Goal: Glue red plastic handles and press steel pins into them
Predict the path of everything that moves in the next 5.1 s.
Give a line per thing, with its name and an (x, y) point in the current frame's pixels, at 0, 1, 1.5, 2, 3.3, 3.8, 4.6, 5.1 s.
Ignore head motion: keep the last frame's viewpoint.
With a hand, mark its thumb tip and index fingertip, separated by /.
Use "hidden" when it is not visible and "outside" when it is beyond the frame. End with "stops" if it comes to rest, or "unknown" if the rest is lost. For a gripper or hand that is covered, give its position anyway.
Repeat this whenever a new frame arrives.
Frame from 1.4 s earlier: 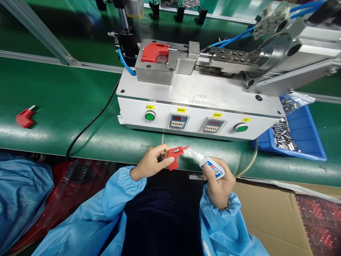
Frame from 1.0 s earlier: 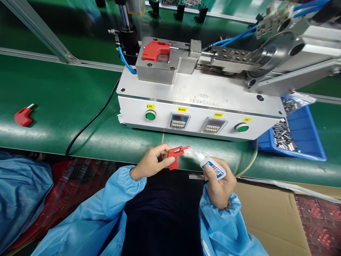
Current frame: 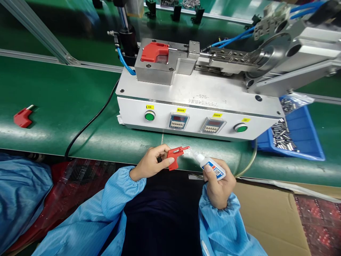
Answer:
white glue bottle with blue label: (213, 168) (211, 158) stops
red plastic handle: (154, 51) (154, 51) (154, 51) (154, 51) (154, 51) (156, 48) (184, 87) (187, 89)
small steel pin: hidden hidden hidden outside (182, 41) hidden hidden hidden
right hand: (205, 162)/(202, 162) (226, 163)/(235, 145) (271, 125)/(278, 129) outside/(340, 123) (191, 40)/(185, 50) (169, 48)/(163, 49) (197, 81)/(196, 85) (187, 46)/(176, 49)

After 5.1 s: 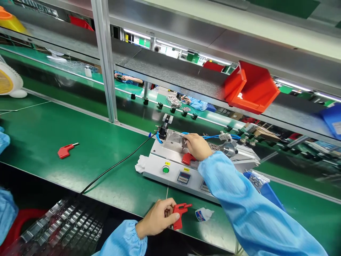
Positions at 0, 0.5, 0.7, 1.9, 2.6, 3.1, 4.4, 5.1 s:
red plastic handle: (179, 213) (179, 213) (178, 212) (177, 210) (180, 158) (179, 135) (170, 138) (170, 138)
left hand: (178, 214)/(174, 214) (178, 214)/(174, 213) (177, 213)/(174, 213) (178, 208)/(173, 211) (180, 152)/(179, 153) (175, 139)/(180, 136) (161, 169)/(160, 169) unknown
right hand: (187, 139)/(181, 138) (177, 133)/(182, 135) (178, 132)/(179, 131) (194, 138)/(188, 137) (184, 152)/(180, 150) (184, 134)/(180, 129) (223, 191)/(222, 190) outside

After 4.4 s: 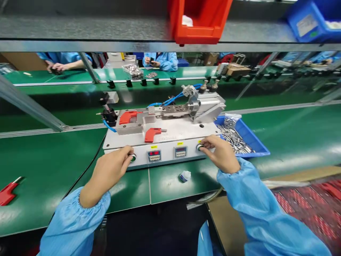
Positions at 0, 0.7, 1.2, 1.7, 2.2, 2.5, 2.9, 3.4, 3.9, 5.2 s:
white glue bottle with blue label: (184, 176) (184, 176) (184, 176) (184, 176) (184, 176) (184, 176) (183, 176) (166, 191) (166, 193) (176, 177)
red plastic handle: hidden hidden hidden outside (144, 201) (148, 181) (148, 186) stops
right hand: (198, 145)/(197, 144) outside outside outside (155, 207)/(151, 205) (180, 179)/(187, 167) (180, 180)/(179, 177) (165, 191)/(164, 187) (164, 191)/(164, 188) (176, 179)/(176, 173)

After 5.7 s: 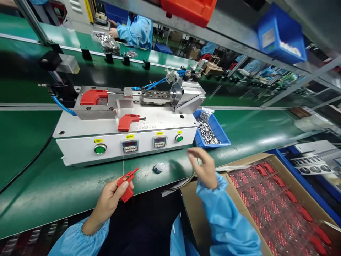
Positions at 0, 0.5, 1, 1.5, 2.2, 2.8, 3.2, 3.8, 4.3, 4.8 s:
red plastic handle: (93, 96) (93, 96) (93, 96) (93, 96) (94, 89) (126, 113) (130, 113) stops
red plastic handle: (126, 186) (127, 186) (128, 186) (129, 180) (127, 173) (126, 174) (112, 172) (105, 87) (106, 86) (93, 91)
small steel pin: hidden hidden (196, 111) (118, 77) hidden hidden hidden hidden hidden hidden
left hand: (128, 180)/(130, 188) (128, 179)/(132, 187) (130, 178)/(135, 187) (129, 173)/(135, 180) (128, 171)/(131, 175) (130, 170)/(132, 163) (114, 167)/(116, 161) (102, 84)/(100, 85) (99, 85)/(102, 92) (92, 102)/(94, 101)
right hand: (188, 153)/(185, 148) (197, 127)/(204, 130) (199, 113)/(197, 110) (121, 79)/(118, 78) (103, 87)/(100, 88) (132, 110)/(134, 111) (161, 114)/(160, 118) (163, 127)/(159, 122) (162, 128)/(157, 121) (171, 131)/(165, 126)

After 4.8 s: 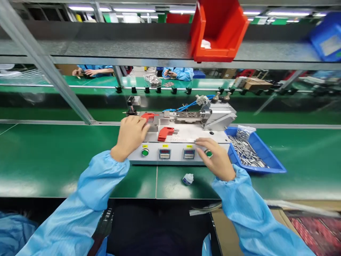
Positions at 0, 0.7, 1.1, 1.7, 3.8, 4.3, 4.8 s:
left hand: (147, 123)/(147, 123) (159, 150)/(160, 150) (144, 151)/(148, 152) (164, 137)/(160, 129) unknown
right hand: (199, 147)/(194, 143) (206, 150)/(209, 150) (205, 150)/(209, 150) (205, 153)/(207, 148) outside unknown

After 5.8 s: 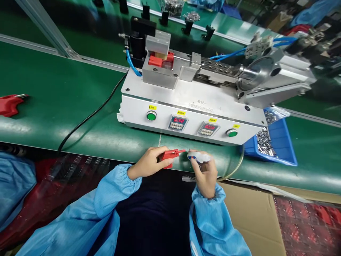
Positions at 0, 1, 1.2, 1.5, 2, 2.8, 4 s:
white glue bottle with blue label: (199, 156) (203, 169) (204, 170) (202, 170) (202, 170) (208, 159) (200, 151)
right hand: (191, 157)/(193, 153) (196, 163)/(196, 168) (196, 163)/(197, 169) (194, 163)/(195, 170) (194, 164)/(195, 170) (203, 159)/(201, 155) (194, 151)/(196, 146)

